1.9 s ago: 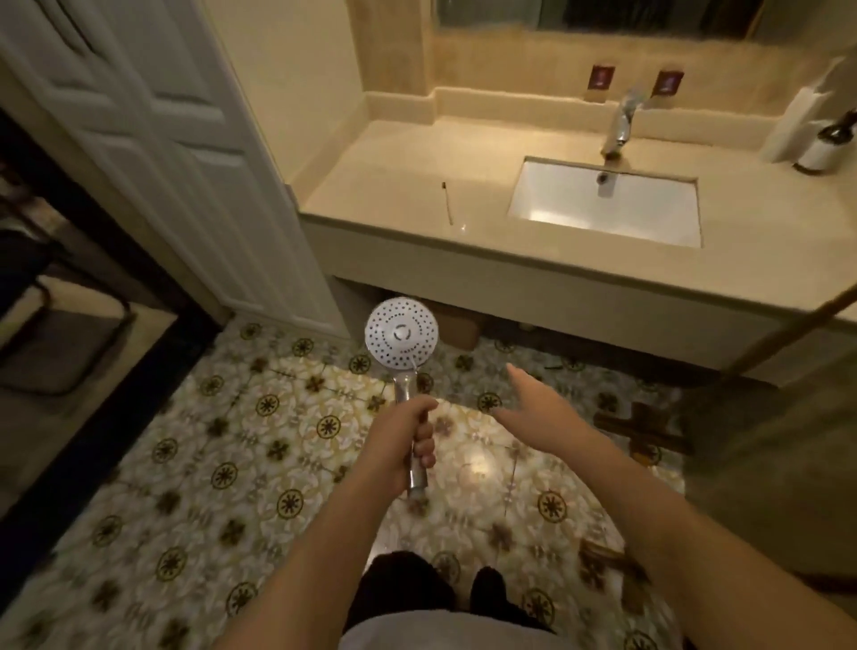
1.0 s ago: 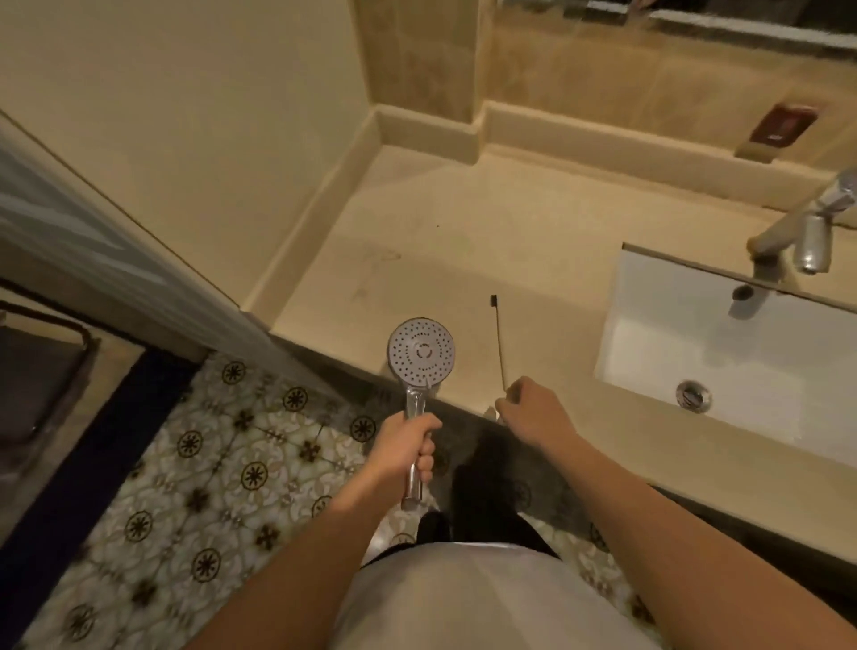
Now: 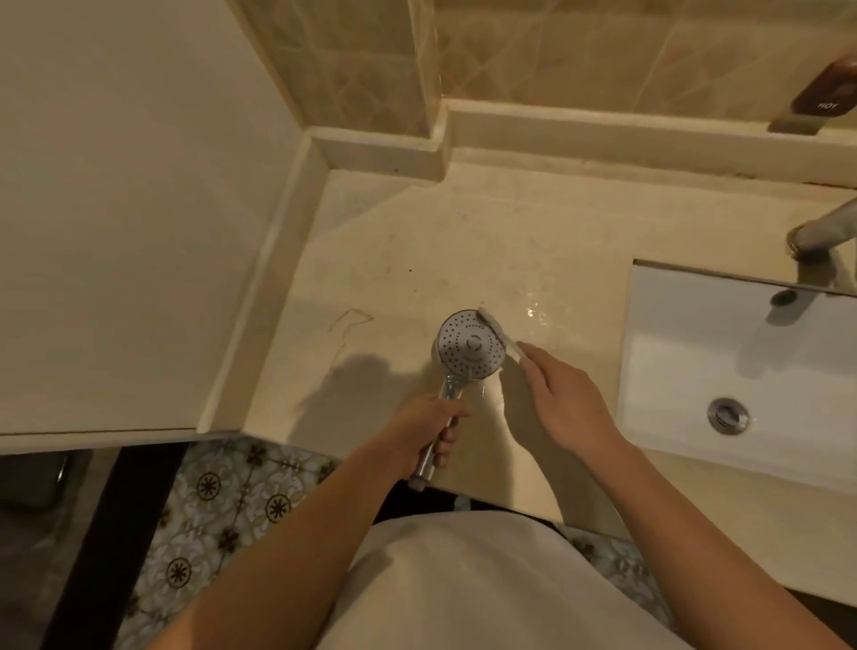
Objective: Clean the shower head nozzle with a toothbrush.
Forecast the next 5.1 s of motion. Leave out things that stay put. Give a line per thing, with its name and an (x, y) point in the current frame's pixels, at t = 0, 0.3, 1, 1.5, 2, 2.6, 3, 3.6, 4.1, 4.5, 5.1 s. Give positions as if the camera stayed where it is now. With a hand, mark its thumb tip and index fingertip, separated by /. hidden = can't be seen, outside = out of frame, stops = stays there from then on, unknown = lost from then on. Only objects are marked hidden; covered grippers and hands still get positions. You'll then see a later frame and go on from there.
chrome handheld shower head: (461, 373) (462, 378) (476, 376) (473, 364) (473, 364) (469, 361) (463, 363) (457, 370) (453, 367) (462, 365) (463, 353)
white toothbrush with dark bristles: (514, 350) (497, 354) (522, 346) (509, 357) (539, 322) (519, 325) (513, 339) (494, 385) (498, 384) (502, 380) (553, 328)
left hand: (471, 412)/(452, 420) (468, 414)/(450, 424) (484, 418)/(471, 417) (477, 412)/(466, 413) (472, 415)/(466, 412) (477, 410)/(462, 413) (472, 409)/(456, 413) (467, 415)/(451, 421) (464, 410)/(452, 416) (477, 407)/(463, 410) (481, 394)/(464, 400)
right hand: (526, 358)/(511, 346) (512, 367)/(494, 337) (536, 364)/(514, 325) (533, 376)/(506, 333) (557, 345)/(536, 304) (533, 349)/(510, 310) (533, 360)/(508, 322) (516, 406)/(482, 373) (520, 399)/(488, 366) (515, 395)/(483, 367) (562, 347)/(543, 319)

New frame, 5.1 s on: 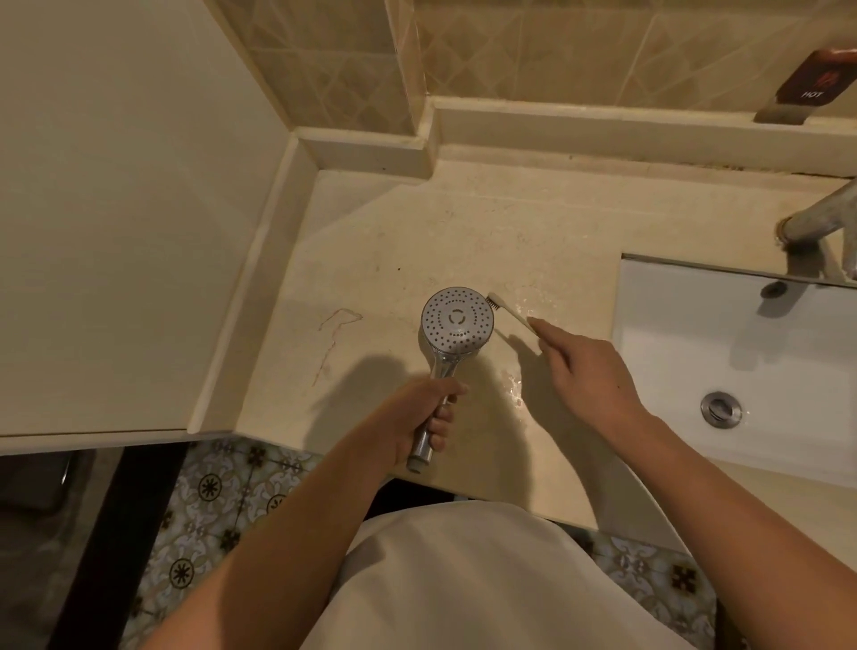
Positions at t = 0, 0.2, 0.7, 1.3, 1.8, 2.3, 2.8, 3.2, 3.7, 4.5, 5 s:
chrome handheld shower head: (449, 350) (447, 351) (428, 348) (416, 348) (419, 349) (419, 343) (439, 352) (438, 355) (437, 358) (434, 358) (438, 364)
white toothbrush with dark bristles: (529, 323) (494, 361) (489, 332) (484, 338) (480, 342) (462, 360) (469, 360) (480, 351) (498, 350) (470, 347) (493, 317)
left hand: (467, 391)/(450, 397) (467, 393)/(450, 401) (460, 384)/(443, 395) (452, 381)/(439, 394) (451, 379)/(439, 391) (453, 375)/(444, 388) (460, 395)/(451, 399) (460, 400)/(449, 399) (456, 402)/(449, 400) (451, 401)/(442, 400) (448, 408)/(441, 406)
right hand: (547, 343)/(528, 315) (518, 381)/(492, 355) (511, 354)/(491, 325) (508, 360)/(488, 328) (504, 367)/(483, 335) (484, 386)/(461, 356) (494, 383)/(470, 353) (501, 375)/(483, 345) (511, 372)/(498, 343) (495, 365)/(475, 332) (509, 344)/(490, 306)

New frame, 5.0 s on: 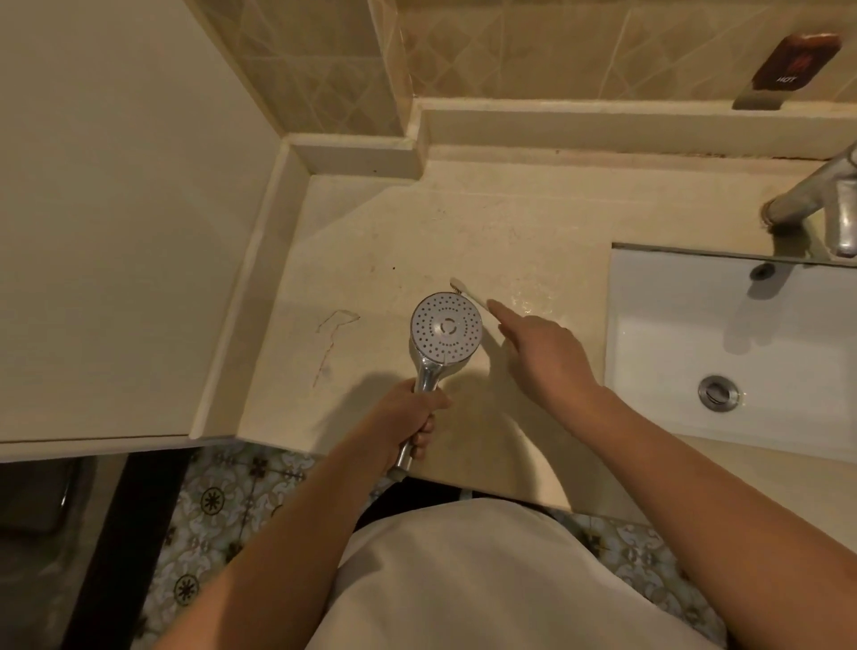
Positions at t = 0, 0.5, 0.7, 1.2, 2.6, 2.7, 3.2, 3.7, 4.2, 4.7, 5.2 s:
chrome handheld shower head: (437, 358) (442, 366) (444, 366) (457, 361) (443, 342) (443, 343) (417, 340) (437, 341) (433, 343) (431, 361) (433, 374)
white toothbrush with dark bristles: (489, 308) (462, 334) (466, 334) (497, 315) (500, 337) (505, 337) (490, 360) (510, 338) (518, 335) (500, 356) (478, 359)
left hand: (448, 401)/(441, 400) (454, 407)/(448, 406) (453, 403)/(449, 401) (464, 401)/(459, 398) (463, 383)/(458, 384) (464, 385)/(460, 387) (450, 376)/(447, 381) (462, 384)/(457, 386) (459, 385)/(451, 387) (456, 399)/(450, 403) (460, 406)/(457, 416)
right hand: (506, 334)/(485, 298) (503, 355)/(467, 325) (506, 353)/(471, 326) (516, 339)/(493, 305) (502, 349)/(496, 368) (508, 349)/(504, 372) (498, 377)/(500, 392) (510, 357)/(506, 377) (522, 350)/(516, 363) (511, 367)/(513, 370) (482, 364)/(491, 377)

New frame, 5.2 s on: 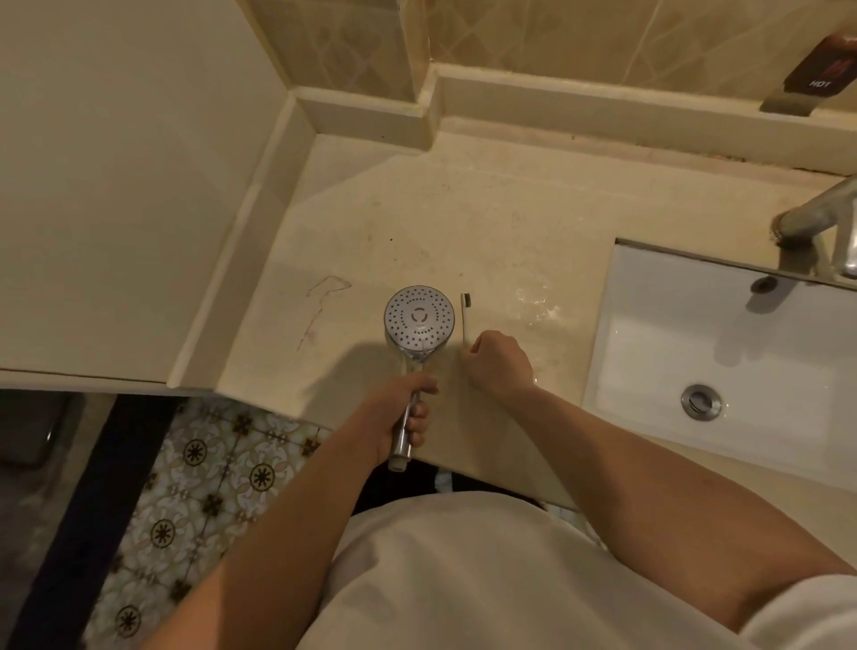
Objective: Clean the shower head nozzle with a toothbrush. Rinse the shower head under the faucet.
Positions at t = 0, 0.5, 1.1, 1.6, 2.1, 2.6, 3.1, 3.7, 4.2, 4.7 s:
chrome handheld shower head: (416, 350) (414, 346) (398, 350) (540, 333) (730, 347) (771, 347) (797, 323) (798, 324) (794, 330) (794, 337)
white toothbrush with dark bristles: (465, 340) (490, 335) (464, 334) stops
left hand: (439, 384)/(436, 394) (437, 379)/(434, 390) (415, 383)/(414, 393) (542, 377)/(535, 384) (737, 392)/(730, 399) (782, 394)/(785, 397) (806, 368)/(803, 371) (810, 367)/(804, 373) (802, 373)/(798, 378) (800, 378)/(796, 383)
right hand: (468, 346)/(476, 360) (491, 345)/(494, 352) (454, 336)/(470, 358) (650, 382)/(654, 375) outside outside outside outside outside outside

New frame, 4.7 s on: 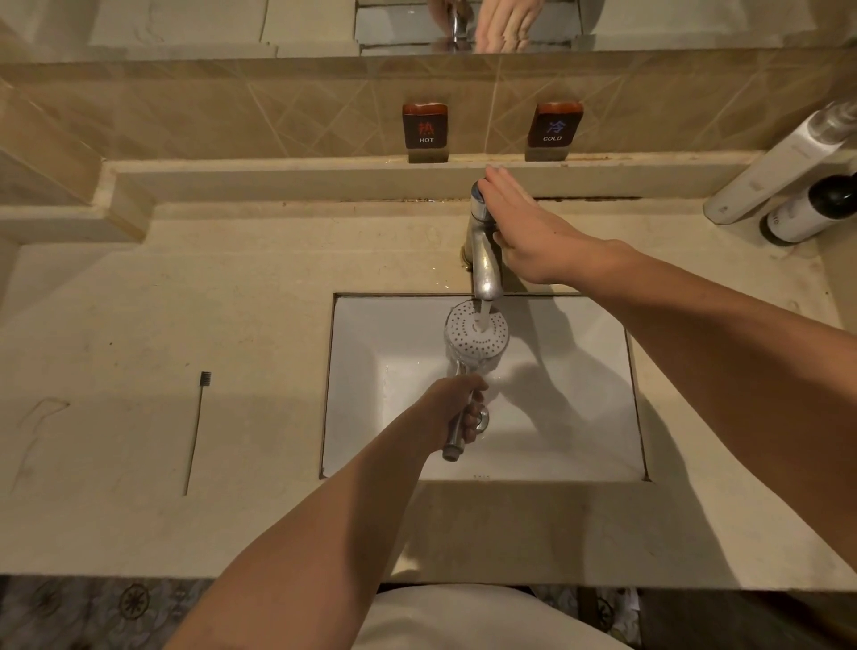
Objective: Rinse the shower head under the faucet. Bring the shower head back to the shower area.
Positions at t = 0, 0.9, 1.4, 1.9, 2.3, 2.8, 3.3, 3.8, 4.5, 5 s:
chrome handheld shower head: (471, 358) (477, 355) (473, 329) (487, 333) (478, 331) (471, 347) (479, 369) (555, 421) outside outside
chrome faucet lever: (482, 192) (483, 193) (482, 191) (481, 192) (480, 193) (482, 194) (497, 203) (507, 231) hidden hidden
left hand: (484, 394)/(479, 400) (491, 390)/(481, 396) (496, 357)/(487, 364) (500, 347)/(498, 359) (498, 346)/(492, 349) (495, 365)/(482, 385) (501, 397)/(481, 407) (567, 467)/(544, 471) outside outside
right hand: (508, 236)/(485, 174) (514, 242)/(483, 174) (511, 241)/(485, 174) (517, 243)/(484, 175) (514, 238)/(487, 175) (516, 234)/(487, 173) (507, 282)/(500, 196) (640, 468)/(673, 429) outside unknown

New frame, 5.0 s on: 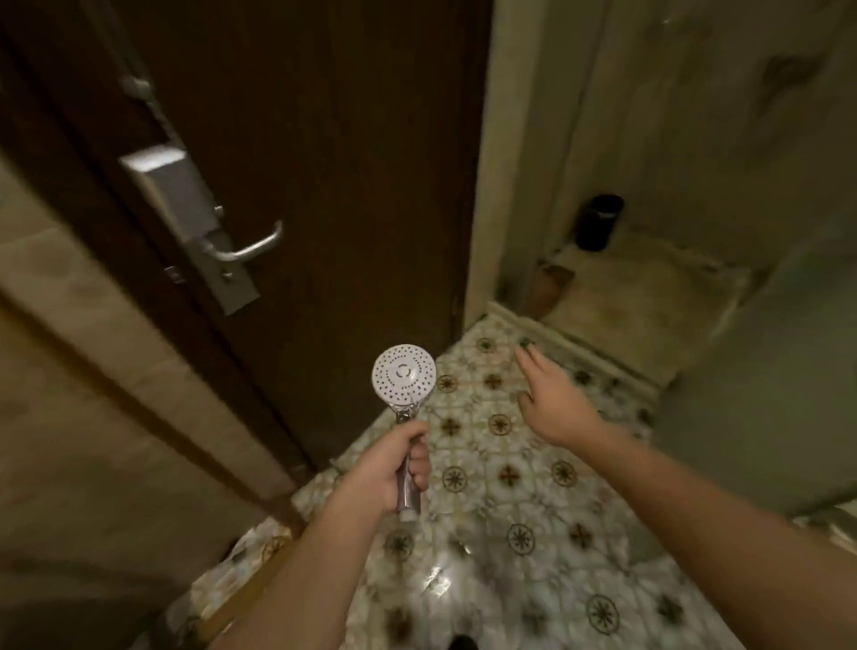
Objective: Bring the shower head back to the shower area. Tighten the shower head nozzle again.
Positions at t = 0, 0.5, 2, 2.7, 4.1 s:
chrome handheld shower head: (406, 403) (588, 264) (735, 135) (784, 51) outside
left hand: (432, 432)/(416, 444) (598, 293)/(588, 290) (740, 148)/(738, 143) (788, 66)/(778, 67) outside
right hand: (519, 386)/(520, 342) (645, 284)/(659, 252) (756, 154)/(770, 146) (794, 86)/(800, 71) outside

